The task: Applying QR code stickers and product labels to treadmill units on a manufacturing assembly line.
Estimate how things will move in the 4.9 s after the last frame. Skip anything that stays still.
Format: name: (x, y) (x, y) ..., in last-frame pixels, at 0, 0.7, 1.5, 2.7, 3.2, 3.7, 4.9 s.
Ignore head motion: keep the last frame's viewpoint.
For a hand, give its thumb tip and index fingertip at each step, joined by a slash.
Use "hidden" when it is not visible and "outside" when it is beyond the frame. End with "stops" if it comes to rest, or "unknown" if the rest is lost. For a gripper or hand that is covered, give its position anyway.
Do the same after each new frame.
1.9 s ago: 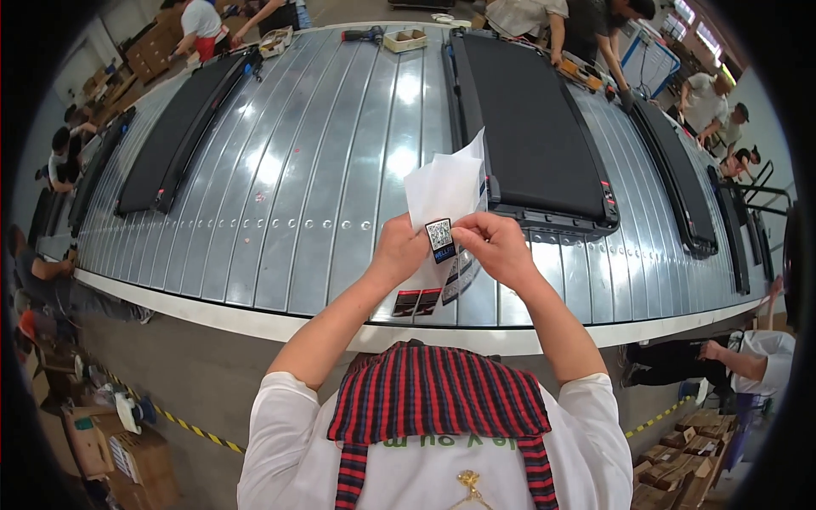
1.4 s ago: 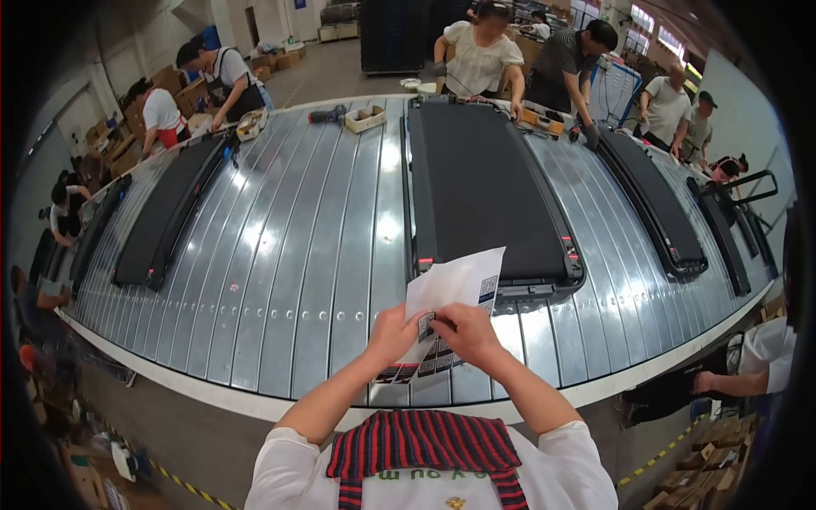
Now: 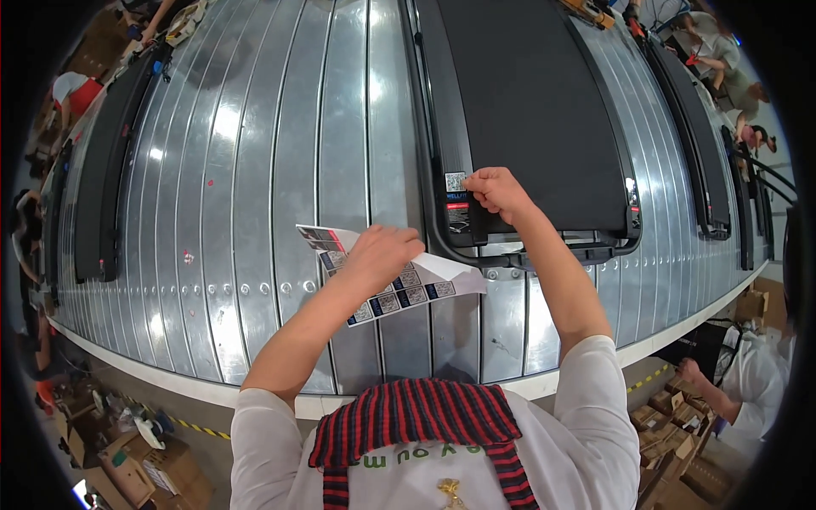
bunch of white sticker sheets: (393, 277) (404, 263) (404, 258) (407, 256) (409, 264) hidden (398, 257)
left hand: (407, 255)/(411, 254) (421, 240)/(429, 235) (420, 232)/(430, 226) (429, 228)/(433, 226) (428, 231)/(431, 229) unknown

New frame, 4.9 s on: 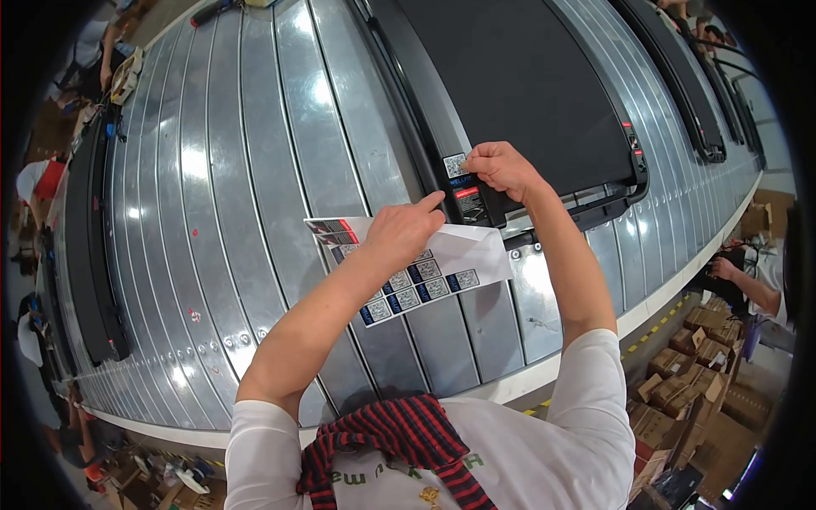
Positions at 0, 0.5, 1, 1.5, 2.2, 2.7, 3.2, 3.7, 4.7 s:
bunch of white sticker sheets: (411, 265) (408, 266) (407, 262) (407, 261) (405, 258) (315, 387) (214, 431) (165, 464) (119, 443)
QR code sticker: (458, 170) (459, 171) (460, 171) (457, 172) (460, 171) (454, 166) (405, 260) hidden hidden
left hand: (424, 229)/(426, 228) (423, 228)/(425, 225) (426, 226)/(427, 224) (430, 227)/(431, 226) (433, 228)/(436, 226) (282, 386)/(292, 376) (198, 444)/(193, 427) (162, 476)/(159, 460) (122, 449)/(123, 440)
right hand: (465, 164)/(473, 169) (466, 165)/(474, 169) (468, 164)/(474, 169) (470, 169)/(475, 172) (470, 168)/(478, 164) (444, 200)/(459, 172) (256, 336)/(259, 307) (176, 460)/(174, 453) (132, 449)/(132, 445)

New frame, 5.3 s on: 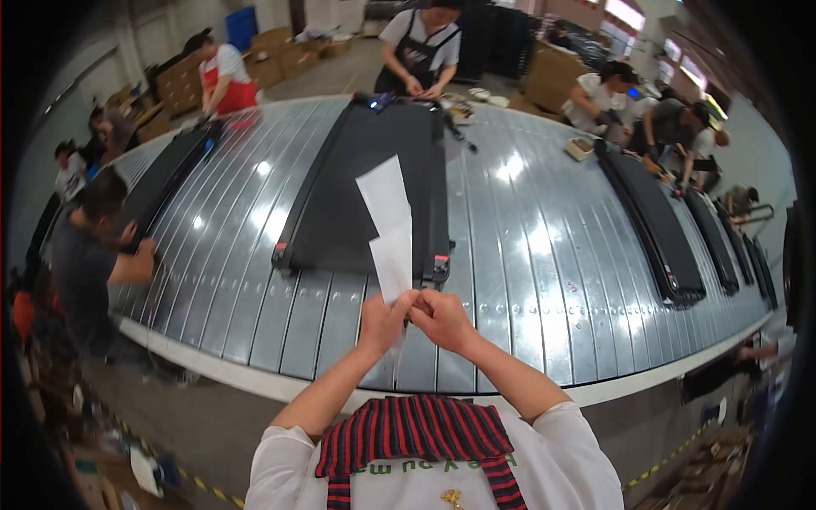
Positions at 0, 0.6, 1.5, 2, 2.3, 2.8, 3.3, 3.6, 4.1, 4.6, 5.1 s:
bunch of white sticker sheets: (394, 268) (407, 245) (445, 287) (443, 285) (445, 281) (437, 286) (410, 316) (417, 315) (417, 319) (417, 335) (440, 327)
red and black warning label: hidden hidden (426, 312) (410, 303) (401, 308) (423, 304) (444, 300) (502, 253) (465, 273) (474, 297) (491, 289)
left hand: (412, 293)/(409, 299) (404, 275)/(407, 280) (433, 295)/(430, 297) (431, 295)/(435, 297) (428, 311)/(430, 300) (423, 294)/(427, 300) (397, 317)/(394, 316) (396, 325)/(395, 325) (385, 336)/(389, 328) (386, 358)/(395, 346) (410, 353)/(415, 343)
right hand: (413, 307)/(416, 309) (412, 290)/(410, 298) (412, 328)/(417, 325) (440, 296)/(439, 294) (417, 305)/(415, 297) (415, 326)/(418, 322) (456, 313)/(458, 305) (488, 279)/(503, 262) (444, 326)/(459, 293) (452, 335)/(461, 316) (475, 326)/(478, 312)

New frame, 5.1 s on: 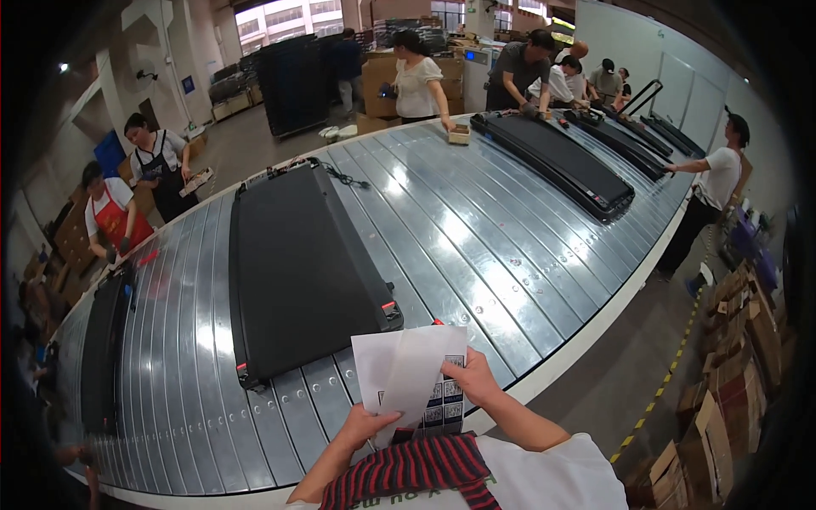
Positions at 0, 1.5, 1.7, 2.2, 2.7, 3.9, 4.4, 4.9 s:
bunch of white sticker sheets: (411, 380) (373, 339) (373, 340) (375, 341) (374, 342) (371, 342) (371, 341) (356, 349)
red and black warning label: (437, 324) (383, 297) (384, 297) (384, 296) (384, 296) (381, 293) (381, 292) (387, 296)
left hand: (398, 415)/(397, 403) (369, 325)/(372, 323) (369, 326)/(372, 323) (369, 326)/(373, 323) (369, 326)/(374, 322) (371, 323)/(375, 322) (371, 325)/(373, 322) (351, 345)/(353, 341)
right hand: (442, 364)/(437, 349) (389, 295)/(391, 297) (389, 294)/(391, 296) (389, 293)/(391, 294) (389, 295)/(391, 295) (390, 293)/(404, 283) (393, 288)/(395, 291) (397, 294)/(400, 294)

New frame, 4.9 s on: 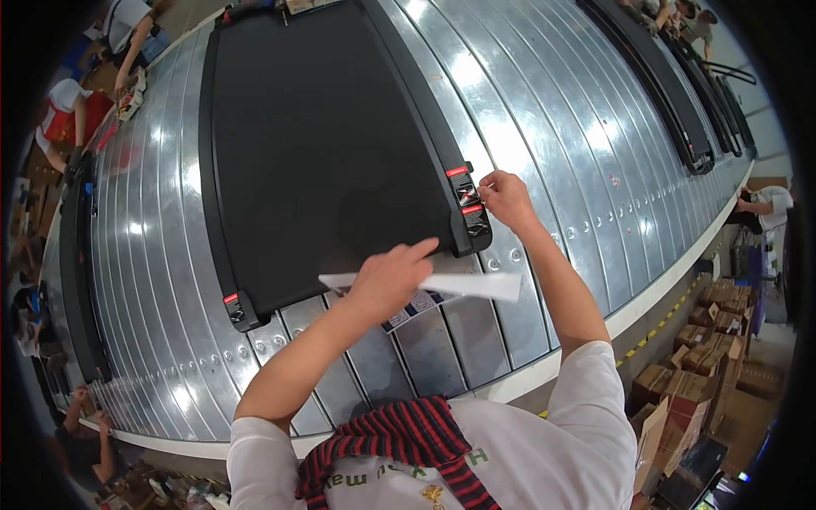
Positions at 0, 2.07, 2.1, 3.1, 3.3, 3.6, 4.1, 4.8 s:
bunch of white sticker sheets: (421, 291) (444, 266) (445, 266) (445, 265) (445, 266) (446, 265) (449, 268) (440, 292)
left hand: (413, 282)/(417, 276) (446, 239)/(452, 234) (447, 239)/(452, 235) (449, 237)/(454, 234) (447, 236)/(454, 231) (449, 236)/(454, 232) (450, 232)/(455, 230) (432, 270)/(433, 267)
right hand: (480, 189)/(483, 187) (468, 186)/(474, 189) (469, 187)/(474, 190) (470, 177)/(477, 178) stops

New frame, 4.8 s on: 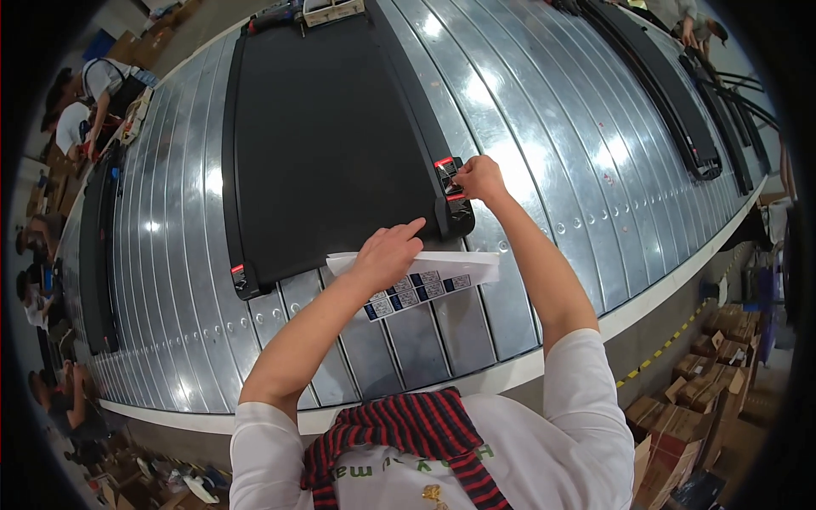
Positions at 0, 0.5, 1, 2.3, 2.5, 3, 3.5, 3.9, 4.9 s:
bunch of white sticker sheets: (414, 277) (413, 255) (418, 252) stops
red and black warning label: (449, 176) (456, 158) (446, 173) (449, 174) (449, 173) (448, 172) stops
left hand: (408, 256)/(410, 254) (408, 234)/(411, 233) (420, 229)/(420, 222) (423, 226)/(423, 222) (423, 226)/(423, 222) (424, 227)/(423, 219) (429, 220)/(430, 218) stops
right hand: (455, 182)/(461, 180) (463, 160)/(463, 164) (453, 175)/(456, 177) stops

